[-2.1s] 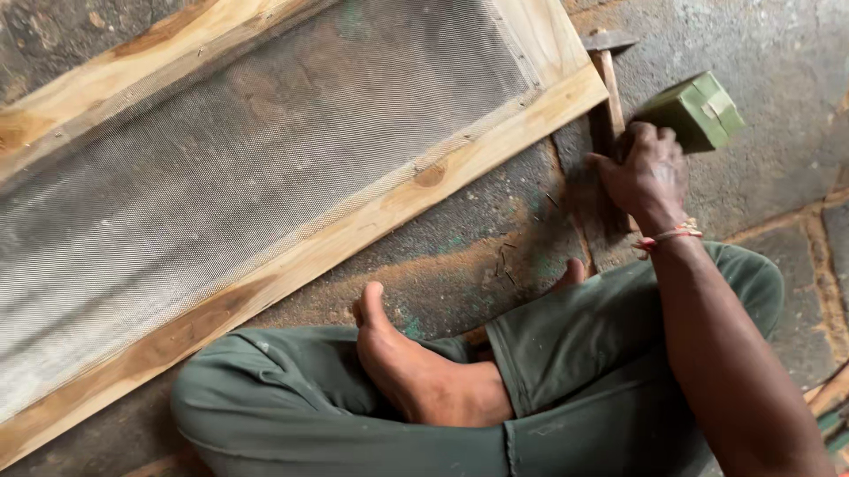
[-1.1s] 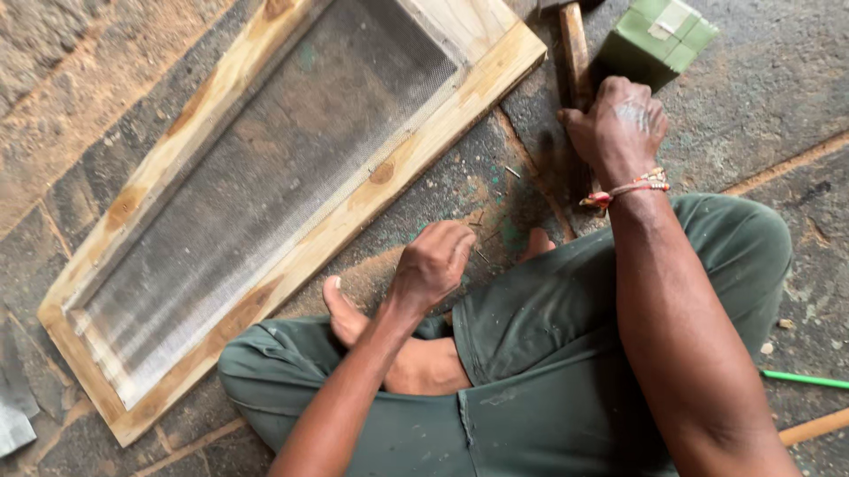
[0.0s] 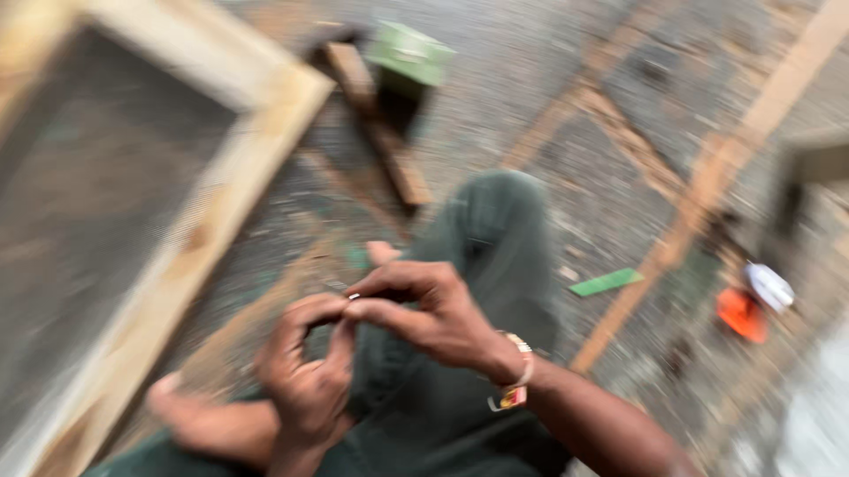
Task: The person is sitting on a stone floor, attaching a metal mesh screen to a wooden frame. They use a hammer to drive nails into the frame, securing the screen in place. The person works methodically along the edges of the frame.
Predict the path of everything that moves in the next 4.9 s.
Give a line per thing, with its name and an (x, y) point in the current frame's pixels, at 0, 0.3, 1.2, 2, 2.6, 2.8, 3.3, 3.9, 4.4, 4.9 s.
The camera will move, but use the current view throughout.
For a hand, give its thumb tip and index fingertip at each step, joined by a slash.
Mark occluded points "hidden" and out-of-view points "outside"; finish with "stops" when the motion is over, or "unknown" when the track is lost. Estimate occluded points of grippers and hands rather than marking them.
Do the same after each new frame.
left hand: (351, 310)/(336, 303) (355, 294)/(341, 280) (352, 277)/(348, 271) (324, 263)/(329, 250) (311, 258)/(314, 241) (316, 255)/(317, 242) (315, 252)/(315, 234) (325, 254)/(329, 237) (323, 254)/(329, 239) (318, 254)/(324, 247)
right hand: (364, 311)/(357, 297) (607, 282)/(605, 284) (639, 290)/(655, 298) (618, 258)/(626, 263) (596, 219)/(603, 215) (477, 229)/(472, 216) (377, 272)/(381, 263) (343, 241)/(344, 232) (341, 251)/(334, 236) (329, 260)/(323, 230)

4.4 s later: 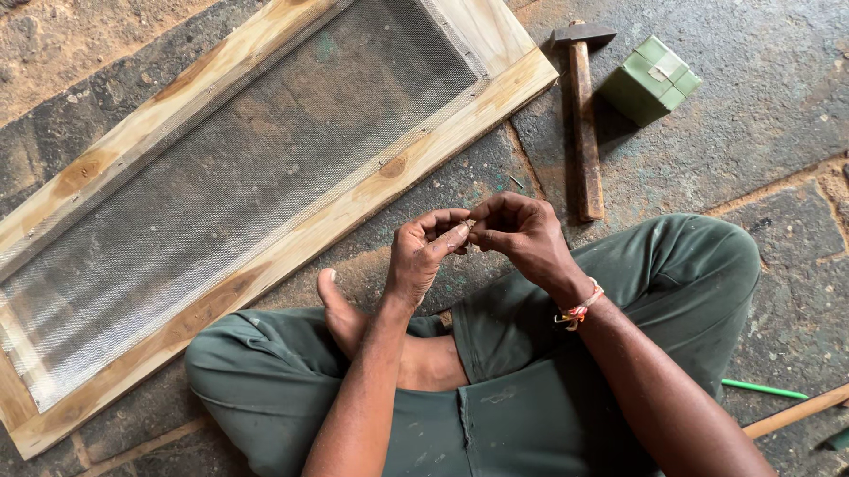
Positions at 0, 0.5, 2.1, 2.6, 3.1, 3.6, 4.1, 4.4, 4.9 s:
small metal nail: (471, 227) (466, 227) (322, 187) (361, 190) (386, 194) stops
left hand: (463, 228)/(469, 217) (456, 227)/(461, 223) (310, 189)/(311, 179) (361, 184)/(358, 186) (375, 196)/(377, 198) (376, 194)/(377, 200) stops

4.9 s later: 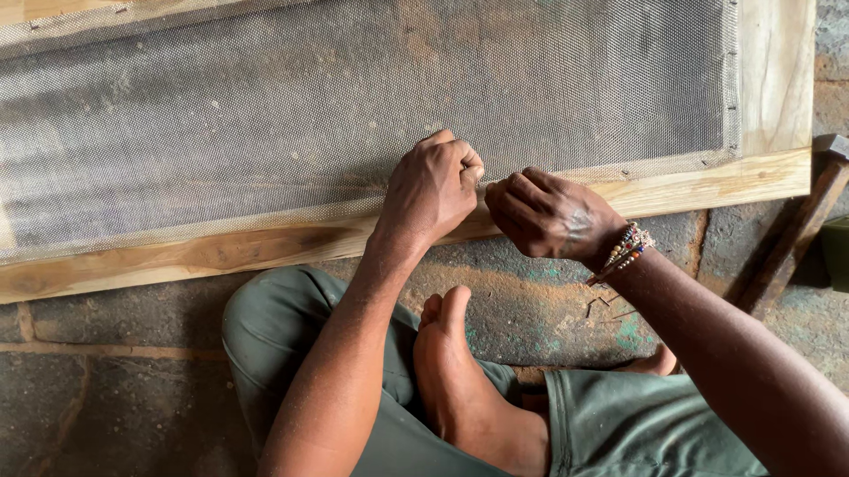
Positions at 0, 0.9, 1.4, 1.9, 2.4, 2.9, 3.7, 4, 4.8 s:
hammer with wooden handle: (807, 223) (807, 223) (807, 223) (774, 217) (764, 216) (694, 204) (550, 242) (562, 243) (547, 233)
small metal nail: (480, 179) (471, 178) (462, 168) (466, 175) stops
left hand: (475, 172)/(468, 178) (470, 179)/(463, 177) (462, 165)/(452, 168) (462, 169)/(457, 165) (468, 172)/(459, 167) (471, 172)/(461, 168) (468, 178)/(455, 173) (461, 175)/(453, 166) (424, 140)/(407, 110)
right hand: (503, 202)/(499, 193) (530, 224)/(523, 205) (629, 233)/(638, 220) (707, 226)/(746, 224) (744, 233)/(760, 245) (678, 239)/(717, 216) (544, 262)/(548, 221) (551, 262)/(556, 223) (544, 255)/(549, 219)

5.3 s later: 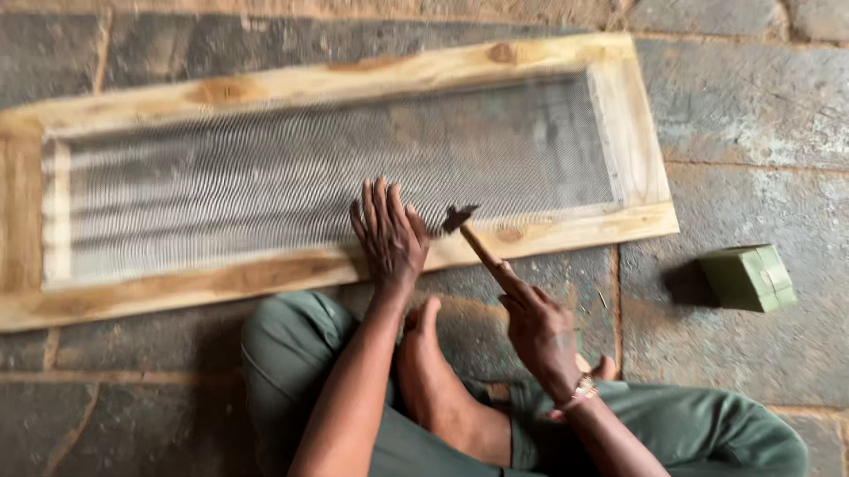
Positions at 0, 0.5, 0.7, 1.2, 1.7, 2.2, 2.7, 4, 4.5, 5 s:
hammer with wooden handle: (501, 270) (506, 266) (525, 249) (515, 267) (533, 256) (657, 290) (656, 287) (665, 295) (668, 296) (686, 298)
left hand: (407, 207)/(393, 184) (407, 204)/(394, 183) (407, 205)/(395, 183) (408, 206)/(395, 182) (403, 203)/(390, 178) (475, 203)/(462, 149) (487, 166)/(470, 120) (501, 282)/(501, 277) (351, 220)/(355, 201) (377, 227)/(386, 211)
right hand: (511, 297)/(505, 273) (513, 293)/(519, 260) (522, 277)/(523, 252) (521, 288)/(516, 262) (541, 274)/(546, 244) (636, 280)/(649, 261) (628, 273)/(635, 256) (635, 268)/(640, 259) (655, 280)/(653, 280) (679, 293)/(683, 291)

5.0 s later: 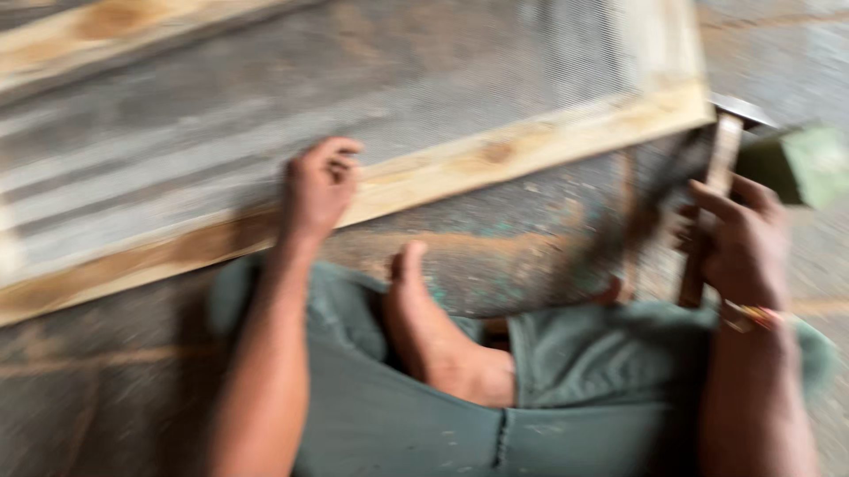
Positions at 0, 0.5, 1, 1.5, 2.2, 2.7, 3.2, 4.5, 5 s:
hammer with wooden handle: (711, 196) (704, 199) (716, 203) (682, 199) (681, 193) (688, 180) stops
small metal nail: hidden hidden hidden (451, 213) (357, 158) (379, 158) (401, 158) stops
left hand: (355, 164)/(361, 144) (485, 237)/(496, 232) (497, 263)/(495, 265) (446, 209)/(454, 193) (357, 153)/(357, 154) (377, 157)/(380, 157) (389, 158)/(396, 161) (394, 158)/(397, 161) (396, 159)/(396, 162)
right hand: (701, 191)/(707, 188) (662, 185)/(681, 177) (641, 180)/(664, 172) (634, 191)/(664, 179) (674, 186)/(717, 175) (400, 177)/(405, 157) (420, 169)/(432, 170) (421, 176)/(423, 176) (419, 179)/(419, 177)

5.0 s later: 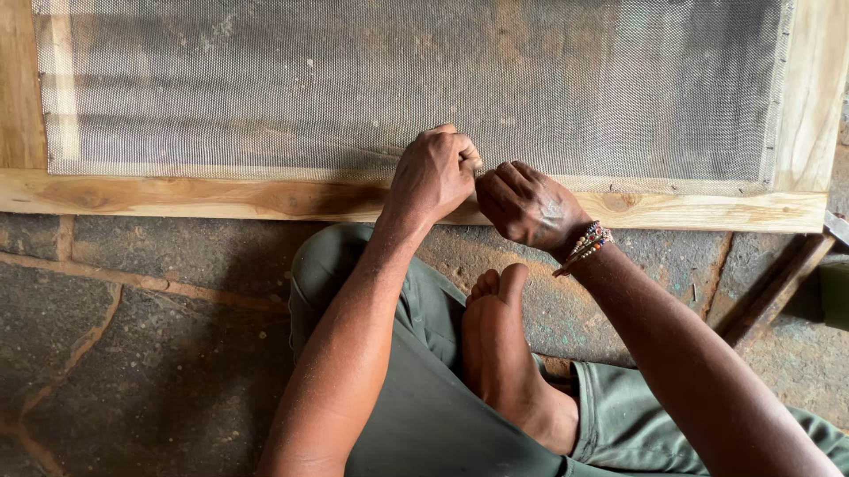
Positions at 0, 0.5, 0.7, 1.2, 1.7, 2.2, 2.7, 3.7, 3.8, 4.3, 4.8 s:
hammer with wooden handle: (785, 282) (785, 282) (785, 282) (785, 282) (839, 298) (556, 251) (562, 247) (576, 210) (541, 235) (554, 231) (566, 211)
small metal nail: (478, 167) (475, 173) (471, 172) (453, 162) (456, 160) (459, 160) (465, 164) hidden hidden hidden hidden
left hand: (469, 163)/(469, 166) (462, 172)/(465, 173) (465, 176)/(463, 172) (451, 164)/(444, 164) (452, 162)/(445, 161) (458, 162)/(451, 154) (462, 166)/(455, 164) (297, 115)/(218, 78) (296, 117)/(218, 80) (298, 118)/(224, 85) (297, 116)/(223, 86)
right hand: (490, 191)/(492, 189) (484, 193)/(479, 181) (491, 203)/(485, 188) (730, 282)/(746, 295) (791, 279)/(780, 273) (541, 254)/(541, 214) (549, 248)/(546, 207) (582, 240)/(586, 205) (569, 252)/(564, 213) (567, 260)/(567, 223) (577, 237)/(573, 207)

